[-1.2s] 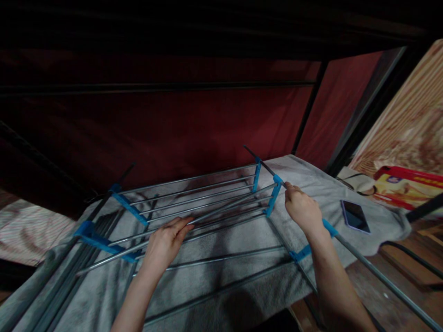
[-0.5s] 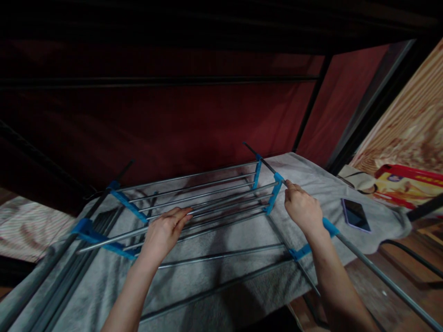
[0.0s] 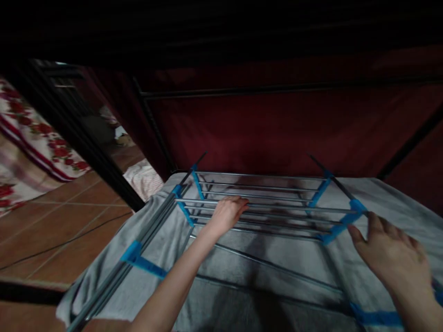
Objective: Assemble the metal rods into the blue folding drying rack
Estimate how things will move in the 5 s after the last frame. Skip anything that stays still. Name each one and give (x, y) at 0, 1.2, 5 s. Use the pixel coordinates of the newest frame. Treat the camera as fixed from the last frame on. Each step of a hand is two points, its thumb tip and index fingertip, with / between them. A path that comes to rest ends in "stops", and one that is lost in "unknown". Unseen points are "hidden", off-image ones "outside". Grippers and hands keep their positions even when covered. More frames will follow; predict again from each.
right hand: (350, 224)/(365, 211) (269, 210)/(265, 202) unknown

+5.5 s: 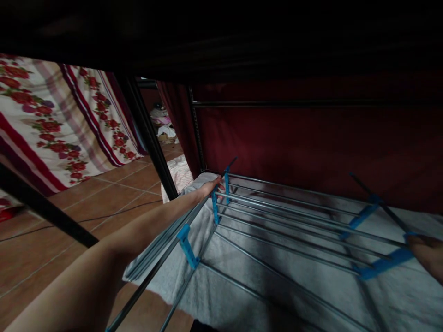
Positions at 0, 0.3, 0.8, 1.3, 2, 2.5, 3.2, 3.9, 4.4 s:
blue and metal drying rack: (273, 235) (273, 235) (271, 235) (272, 238) (274, 233) (267, 237) (264, 231) stops

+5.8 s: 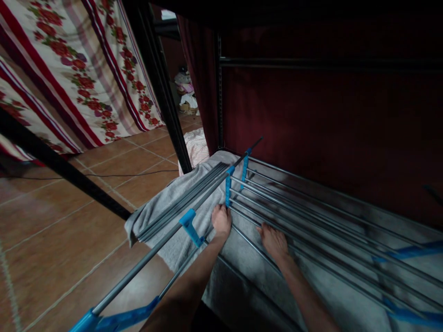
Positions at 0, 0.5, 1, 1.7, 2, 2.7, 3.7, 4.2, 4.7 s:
blue and metal drying rack: (284, 226) (283, 227) (281, 227) (277, 229) (285, 235) (284, 232) (282, 229) (282, 231) (281, 234)
metal rod: (277, 267) (277, 267) (277, 267) (277, 267) (277, 267) (277, 267) (280, 267) (280, 263) (292, 276)
right hand: (260, 229)/(263, 229) (266, 232)/(268, 235) (266, 232)/(268, 234) (264, 232)/(266, 230) (280, 240)/(280, 238) (279, 238)/(281, 241) (283, 276)/(282, 267) (284, 270)/(284, 267) (285, 271)/(283, 269)

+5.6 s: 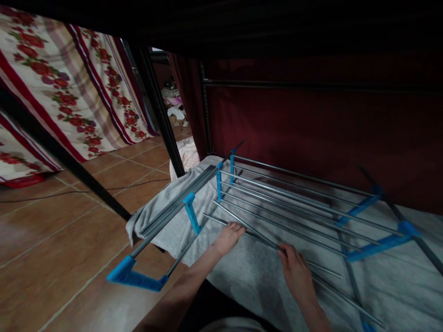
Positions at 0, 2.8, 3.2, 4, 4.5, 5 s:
metal rod: (280, 249) (268, 267) (260, 265) (264, 270) stops
left hand: (240, 235)/(245, 236) (215, 246)/(217, 245) (217, 246)/(219, 244) (222, 242)/(219, 250) (223, 239)/(221, 249) (198, 240)/(197, 236)
right hand: (281, 253)/(279, 252) (286, 291)/(281, 281) outside unknown

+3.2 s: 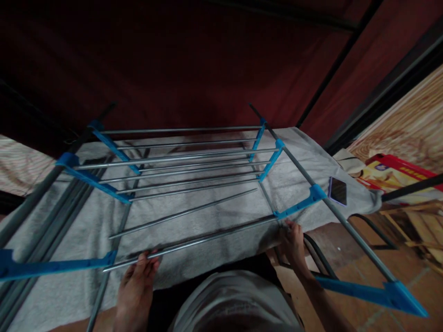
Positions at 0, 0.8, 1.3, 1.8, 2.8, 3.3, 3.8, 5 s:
left hand: (147, 258)/(148, 255) (146, 255)/(151, 261) (148, 249)/(153, 258) (109, 279)/(105, 275) (113, 266)/(114, 262) (111, 265)/(115, 263) (115, 262)/(114, 274) (112, 262)/(118, 263)

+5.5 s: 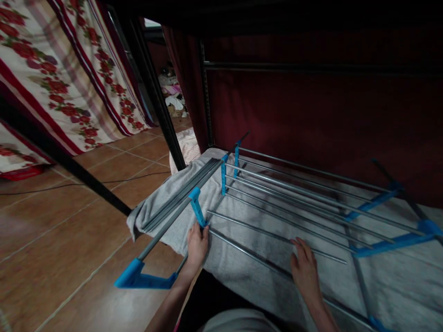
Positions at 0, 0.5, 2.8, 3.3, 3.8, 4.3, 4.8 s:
metal rod: (270, 233) (282, 245) (284, 265) (283, 265) (283, 262) (280, 267) (277, 265)
right hand: (295, 256)/(291, 242) (288, 256)/(283, 248) (284, 278)/(277, 270) (283, 279)/(278, 272) (287, 280)/(281, 272) (278, 278)/(264, 263) (280, 276)/(266, 260)

